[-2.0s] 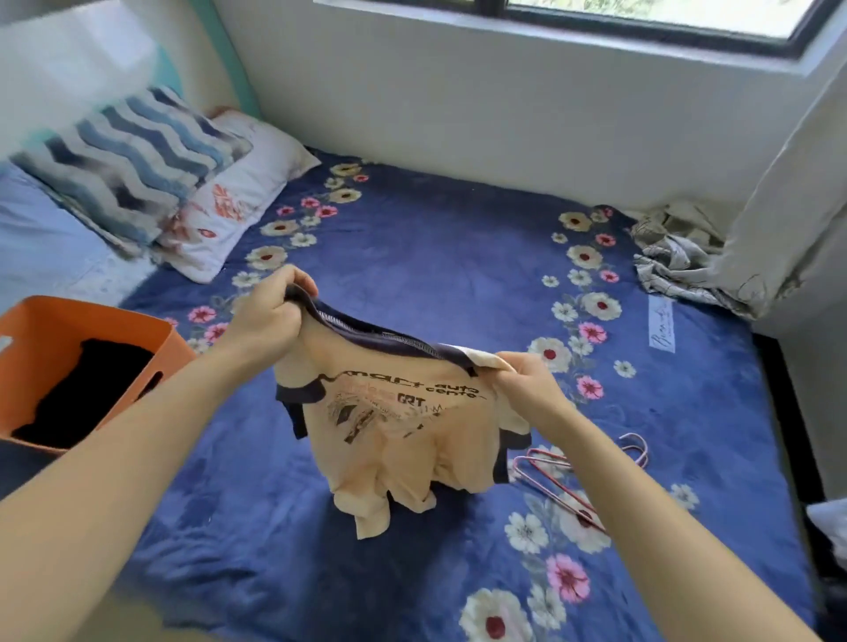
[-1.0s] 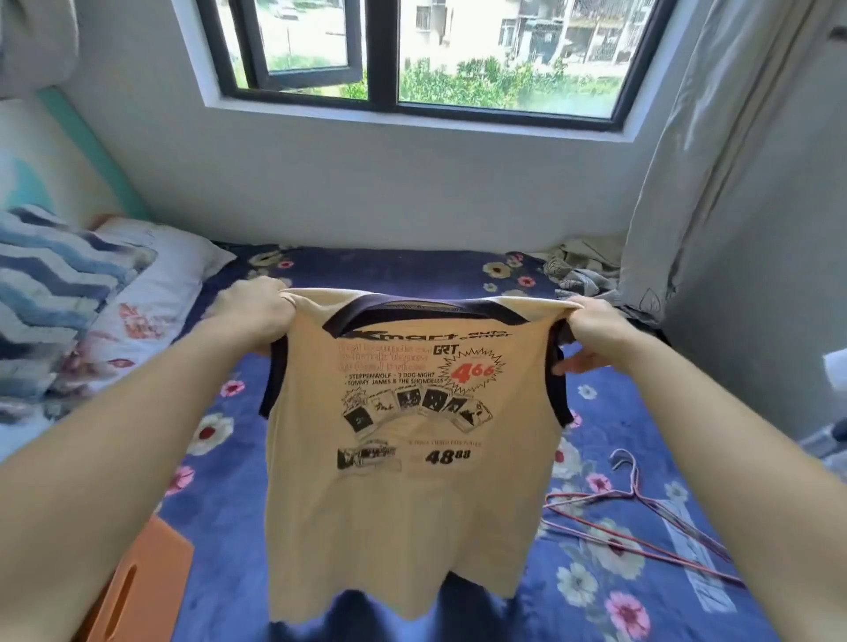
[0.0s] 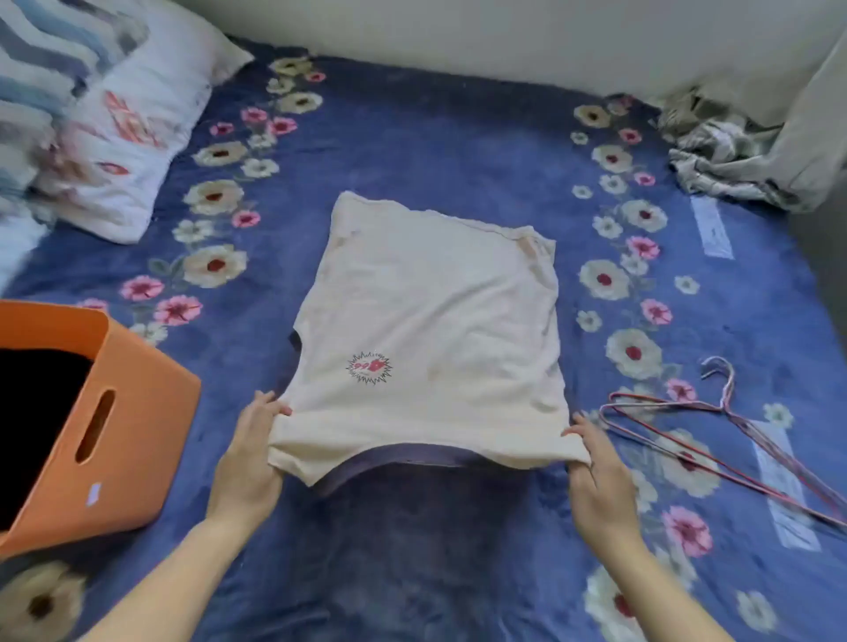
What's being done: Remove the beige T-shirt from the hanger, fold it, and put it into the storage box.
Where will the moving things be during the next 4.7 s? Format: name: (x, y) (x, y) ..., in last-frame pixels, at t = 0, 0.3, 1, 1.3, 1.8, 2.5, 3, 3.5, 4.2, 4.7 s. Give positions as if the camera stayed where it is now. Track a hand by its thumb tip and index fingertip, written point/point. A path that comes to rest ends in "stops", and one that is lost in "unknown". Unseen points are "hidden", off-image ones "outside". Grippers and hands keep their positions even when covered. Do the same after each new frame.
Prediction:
beige sleeveless T-shirt with navy trim: (430, 338) (422, 385) (424, 419) (427, 414) (432, 397) (434, 359) (431, 366) (426, 375) (424, 407) (423, 453)
left hand: (265, 454)/(287, 410) (264, 533)/(259, 490) (282, 548)/(246, 541) (326, 411)/(282, 408) (337, 356)/(328, 330) (321, 235)/(326, 236) (395, 271)/(389, 250) (407, 334)/(392, 308) (301, 521)/(276, 517) (284, 634)/(287, 636)
right hand: (570, 450)/(553, 433) (524, 565)/(514, 557) (518, 572)/(535, 573) (535, 437)/(542, 445) (543, 390)/(552, 373) (566, 287)/(572, 278) (482, 287)/(490, 266) (451, 348)/(468, 328) (507, 550)/(528, 564) outside

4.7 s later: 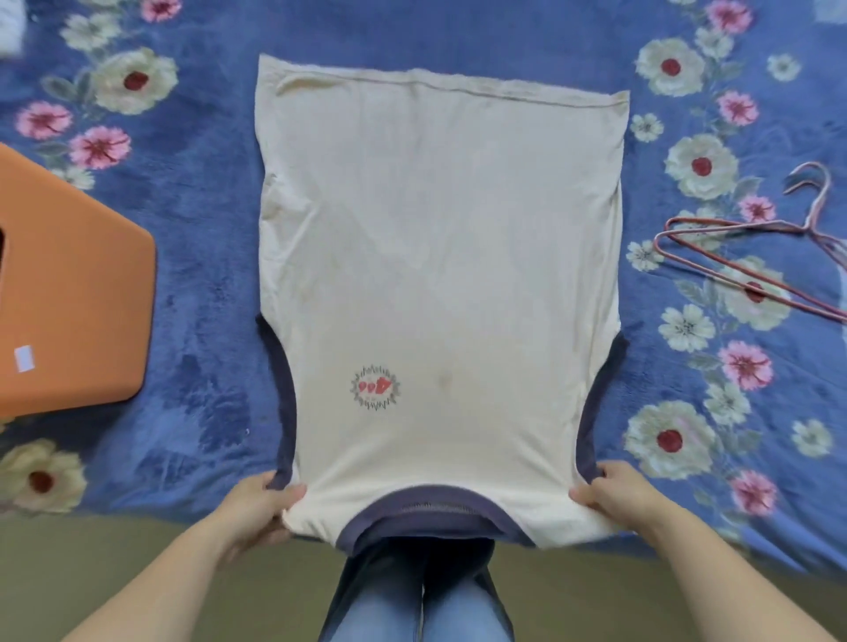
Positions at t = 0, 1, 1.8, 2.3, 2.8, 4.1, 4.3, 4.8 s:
beige sleeveless T-shirt with navy trim: (439, 302) (441, 234) (439, 234) (439, 228) (440, 229) (368, 175) (350, 213) (337, 218)
left hand: (305, 489)/(308, 491) (295, 135)/(301, 134) (360, 107)/(358, 113) (402, 222)/(387, 191) (413, 293)/(391, 258) (308, 229)/(340, 234) (250, 233)/(297, 250) (275, 250)/(274, 254)
right hand: (571, 494)/(584, 493) (594, 169)/(605, 158) (533, 127)/(526, 135) (479, 205)/(494, 170) (484, 303)/(493, 275) (357, 200)/(345, 182) (255, 260)/(269, 243) (319, 177)/(320, 171)

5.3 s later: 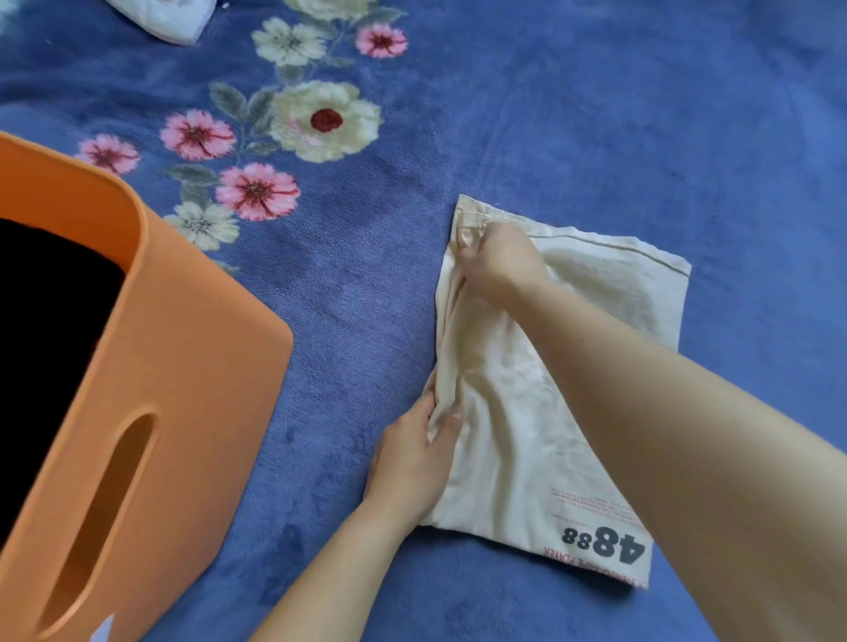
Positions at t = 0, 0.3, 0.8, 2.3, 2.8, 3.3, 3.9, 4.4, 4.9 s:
beige sleeveless T-shirt with navy trim: (543, 397) (532, 388) (545, 381) (564, 513) (563, 501) (547, 487) (549, 492) (553, 497) (619, 589)
left hand: (458, 404)/(461, 401) (425, 385)/(423, 421) (447, 404)/(419, 411) (442, 477)/(434, 512) (459, 414)/(442, 418) (392, 378)/(389, 384) (413, 537)/(406, 543) (390, 473)/(382, 467) (474, 479)/(463, 482)
right hand: (465, 240)/(476, 256) (461, 214)/(457, 231) (628, 452)/(638, 474) (668, 475)/(673, 508) (666, 426)/(668, 433) (659, 417)/(658, 434) (668, 521)/(658, 549) (681, 492)/(671, 508) (721, 502)/(705, 527)

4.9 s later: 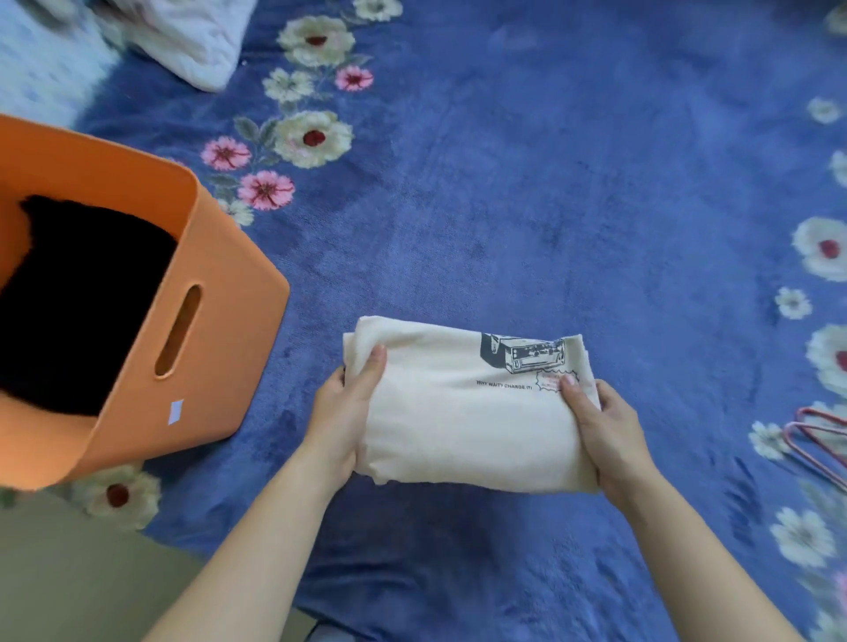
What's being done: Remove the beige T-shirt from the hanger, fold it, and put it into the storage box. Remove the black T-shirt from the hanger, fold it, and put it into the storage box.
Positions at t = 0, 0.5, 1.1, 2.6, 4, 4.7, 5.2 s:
beige sleeveless T-shirt with navy trim: (472, 408) (33, 252) (133, 337) (151, 325) stops
left hand: (385, 344)/(388, 358) outside (100, 393)/(88, 387) (142, 444)/(195, 395) unknown
right hand: (564, 374)/(558, 395) (234, 102)/(244, 120) (146, 242)/(138, 229) (288, 528)/(308, 385) unknown

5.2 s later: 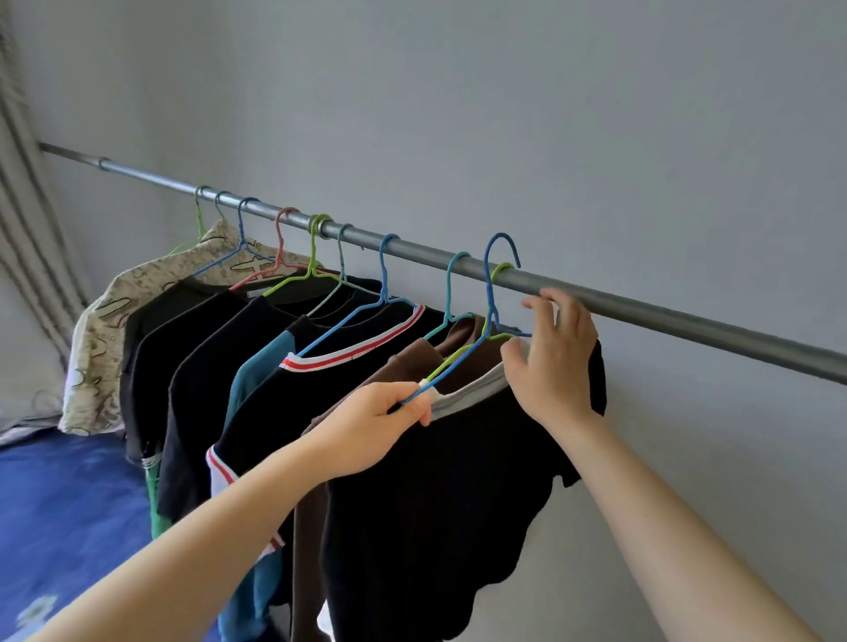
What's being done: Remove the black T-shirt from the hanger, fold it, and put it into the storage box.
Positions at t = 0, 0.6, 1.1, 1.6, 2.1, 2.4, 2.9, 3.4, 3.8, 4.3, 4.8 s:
black T-shirt with gray square print: (443, 496) outside outside hidden hidden outside hidden hidden hidden hidden hidden
blue wire hanger: (490, 334) (138, 420) outside outside outside outside outside stops
left hand: (427, 394)/(428, 423) outside unknown
right hand: (512, 338)/(526, 308) (58, 417)/(103, 466) unknown

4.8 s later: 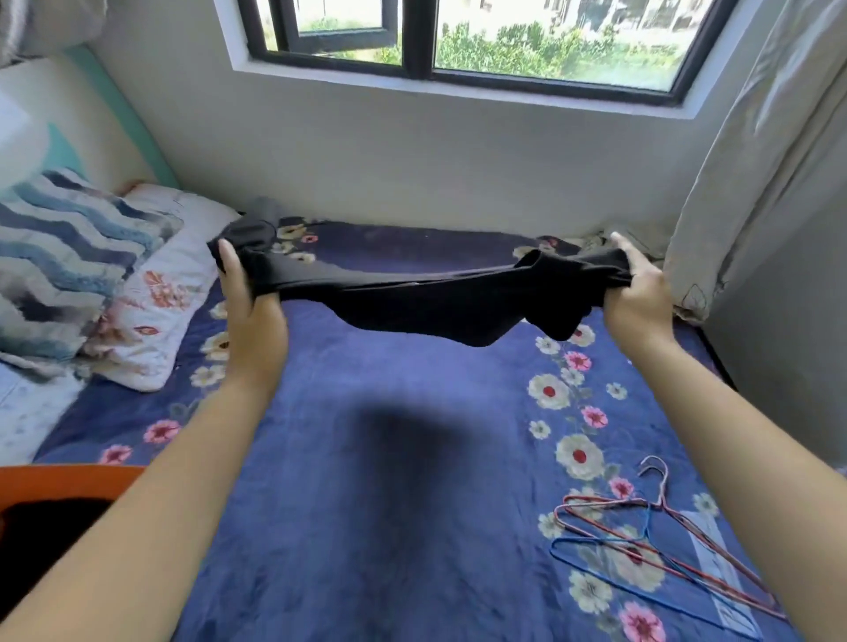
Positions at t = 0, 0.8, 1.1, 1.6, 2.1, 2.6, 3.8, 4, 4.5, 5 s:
black T-shirt with gray square print: (430, 298) (396, 481) (394, 486) (414, 516) (424, 526) (418, 531) (389, 531) (383, 531) (403, 533) (404, 528)
left hand: (265, 270)/(225, 241) outside/(283, 616) outside/(452, 587) outside (366, 626)/(347, 606) outside (179, 626)/(194, 622) outside outside (289, 616)/(282, 599)
right hand: (614, 279)/(616, 234) (514, 635)/(513, 617) (534, 566)/(542, 588) (627, 607)/(636, 608) (507, 633)/(521, 602) outside (330, 578)/(334, 542) (335, 618)/(333, 607) outside (387, 588)/(383, 580)

